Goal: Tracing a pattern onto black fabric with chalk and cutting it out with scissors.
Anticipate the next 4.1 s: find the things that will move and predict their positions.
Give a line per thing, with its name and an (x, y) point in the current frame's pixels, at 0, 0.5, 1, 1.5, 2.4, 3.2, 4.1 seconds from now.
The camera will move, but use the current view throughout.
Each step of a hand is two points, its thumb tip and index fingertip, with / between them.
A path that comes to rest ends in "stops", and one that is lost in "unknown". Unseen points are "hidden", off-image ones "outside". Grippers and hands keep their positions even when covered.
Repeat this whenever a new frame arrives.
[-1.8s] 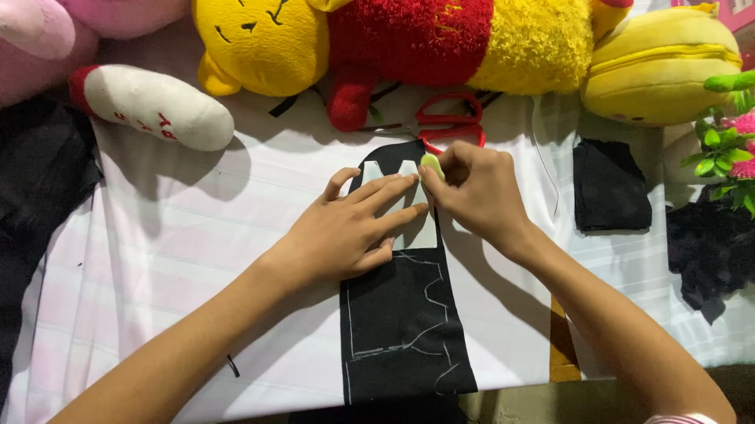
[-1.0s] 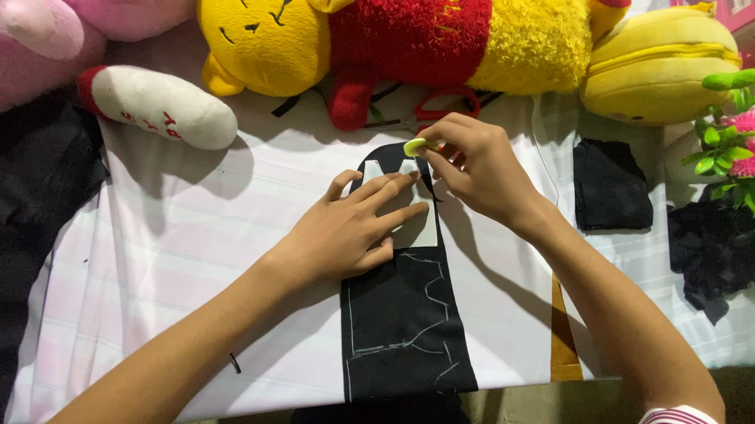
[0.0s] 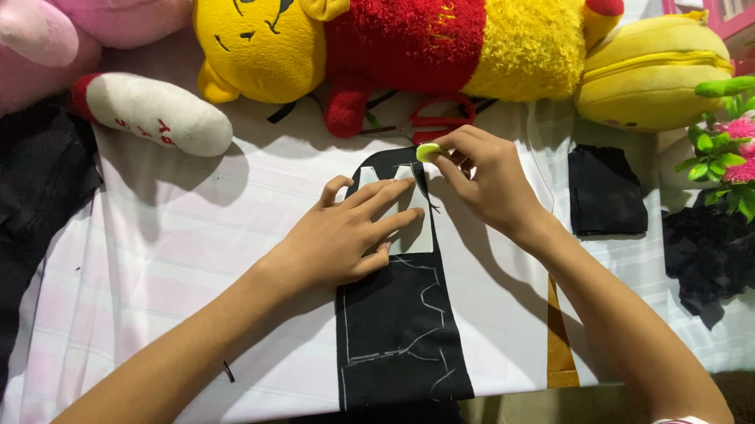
yellow-green tailor's chalk: (428, 152) (411, 151) (409, 155) (444, 166) (411, 152) (426, 156) (418, 160)
right hand: (435, 156)/(431, 149) (416, 157)/(410, 140) (417, 160)/(412, 146) (444, 175)/(445, 153) (412, 154)/(406, 135) (421, 162)/(420, 141) (423, 165)/(413, 146)

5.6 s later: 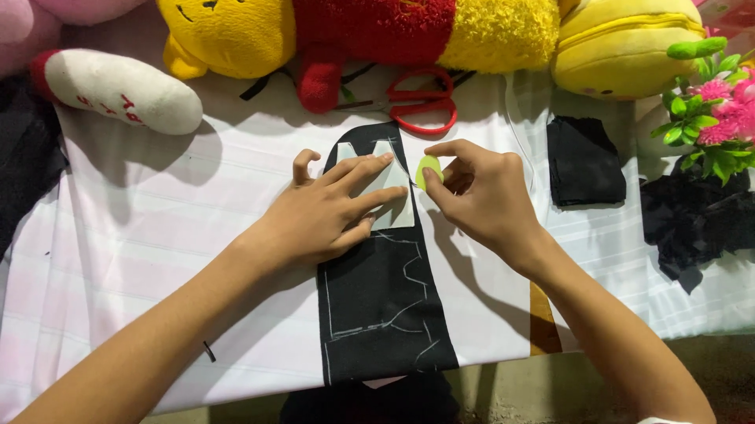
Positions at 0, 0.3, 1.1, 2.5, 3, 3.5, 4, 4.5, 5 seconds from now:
right hand: (422, 174)/(426, 155) (419, 171)/(421, 155) (418, 185)/(423, 174) (421, 168)/(426, 159) stops

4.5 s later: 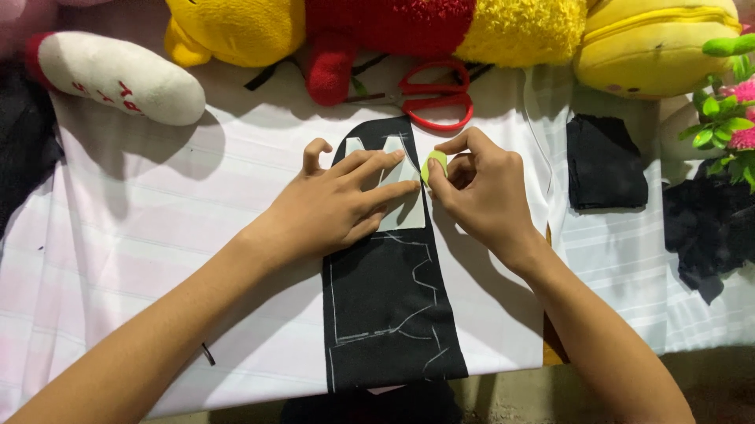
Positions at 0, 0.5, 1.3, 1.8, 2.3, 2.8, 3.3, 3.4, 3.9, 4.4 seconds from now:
yellow-green tailor's chalk: (434, 165) (432, 165) (436, 199) (439, 215) (441, 211) (435, 210) (436, 208) (437, 207) (455, 199) (418, 227)
left hand: (380, 208)/(413, 186) (379, 209)/(412, 187) (378, 209)/(412, 187) (380, 208)/(411, 189) (398, 219)/(413, 188) (399, 223)/(409, 187) (402, 222)/(418, 197) (402, 222)/(416, 197) (395, 218)/(420, 198) (388, 213)/(416, 201)
right hand: (433, 162)/(439, 153) (431, 162)/(438, 154) (434, 197)/(439, 190) (437, 216)/(442, 207) (435, 210)/(444, 199) (429, 208)/(437, 201) (432, 207)/(437, 199) (433, 209)/(438, 202) (449, 205)/(462, 183) (428, 236)/(426, 227)

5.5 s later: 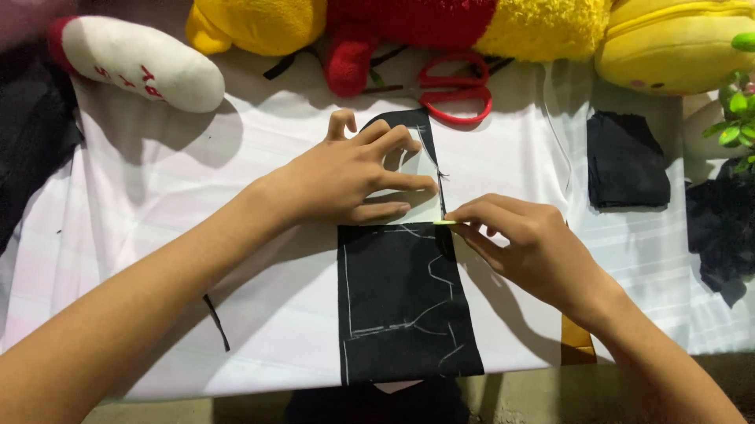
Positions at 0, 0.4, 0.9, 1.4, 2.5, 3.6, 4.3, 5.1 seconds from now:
yellow-green tailor's chalk: (445, 223) (426, 226) (369, 232) (385, 208) (447, 180) (436, 174) (357, 225) (351, 181)
left hand: (407, 208)/(428, 192) (407, 208)/(426, 194) (408, 204)/(422, 196) (402, 210)/(426, 192) (427, 225)/(422, 204) (483, 256)/(423, 205) (476, 253)/(411, 207) (474, 249)/(413, 200)
right hand: (461, 231)/(452, 224) (441, 232)/(434, 224) (388, 236)/(382, 232) (400, 222)/(391, 207) (444, 180)/(445, 169) (438, 178)/(434, 161) (383, 215)/(355, 223) (376, 163)/(347, 174)

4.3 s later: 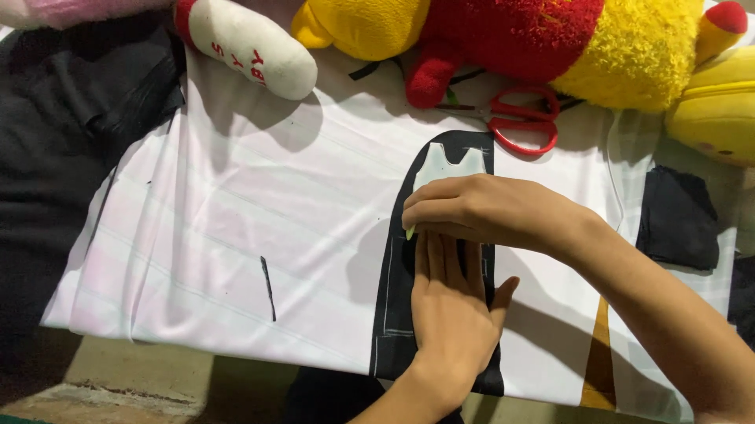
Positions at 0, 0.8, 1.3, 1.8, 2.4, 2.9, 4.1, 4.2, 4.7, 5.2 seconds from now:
yellow-green tailor's chalk: (410, 231) (412, 188) (446, 181) (458, 178) (463, 179) (459, 199) (492, 186) (488, 189) stops
white paper pattern: (449, 174) (449, 174) (449, 174) (449, 174) (449, 174) (451, 188) stops
left hand: (515, 281)/(460, 223) (515, 276)/(464, 217) (510, 280)/(465, 215) (496, 257)/(455, 212) (476, 251)/(452, 208) (416, 242)/(440, 153) (425, 224)/(442, 166) (424, 223)/(442, 165) (424, 220)/(444, 166) (409, 227)/(446, 163)
right hand: (436, 226)/(410, 228) (439, 176)/(411, 181) (458, 186)/(447, 176) (468, 181)/(468, 171) (475, 185)/(467, 175) (470, 199)/(456, 191) (497, 186)/(494, 177) (494, 192)/(488, 179) stops

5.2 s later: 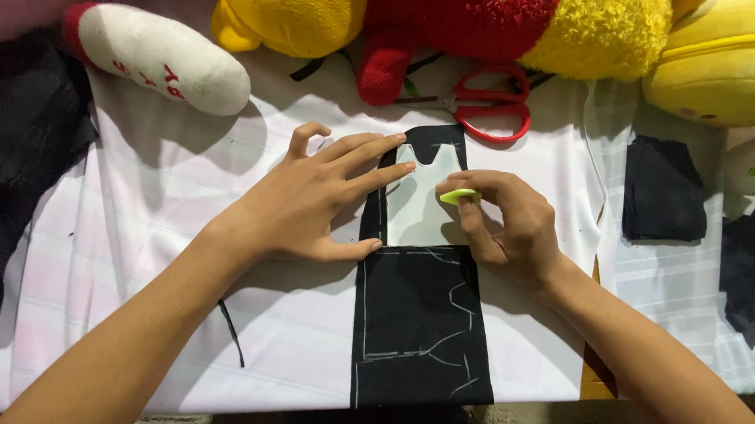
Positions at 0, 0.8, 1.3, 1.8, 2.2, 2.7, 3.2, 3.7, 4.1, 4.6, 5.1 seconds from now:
yellow-green tailor's chalk: (460, 196) (440, 216) (485, 188) (450, 212) (432, 227) (434, 225) (434, 222) (438, 218) (435, 224) (442, 219) (452, 204)
left hand: (380, 244)/(411, 169) (388, 252)/(404, 180) (387, 244)/(402, 179) (383, 243)/(402, 180) (382, 244)/(401, 181) (384, 243)/(402, 180) (386, 241)/(403, 180) (388, 245)/(403, 180) (387, 246)/(402, 180) (396, 258)/(410, 198) (411, 262)/(421, 212)
right hand: (467, 195)/(455, 185) (448, 215)/(431, 205) (494, 187)/(494, 183) (455, 213)/(440, 205) (446, 225)/(432, 210) (446, 224)/(433, 210) (446, 220)/(431, 209) (447, 218)/(435, 205) (449, 222)/(433, 208) (446, 217)/(435, 208) (455, 204)/(454, 196)

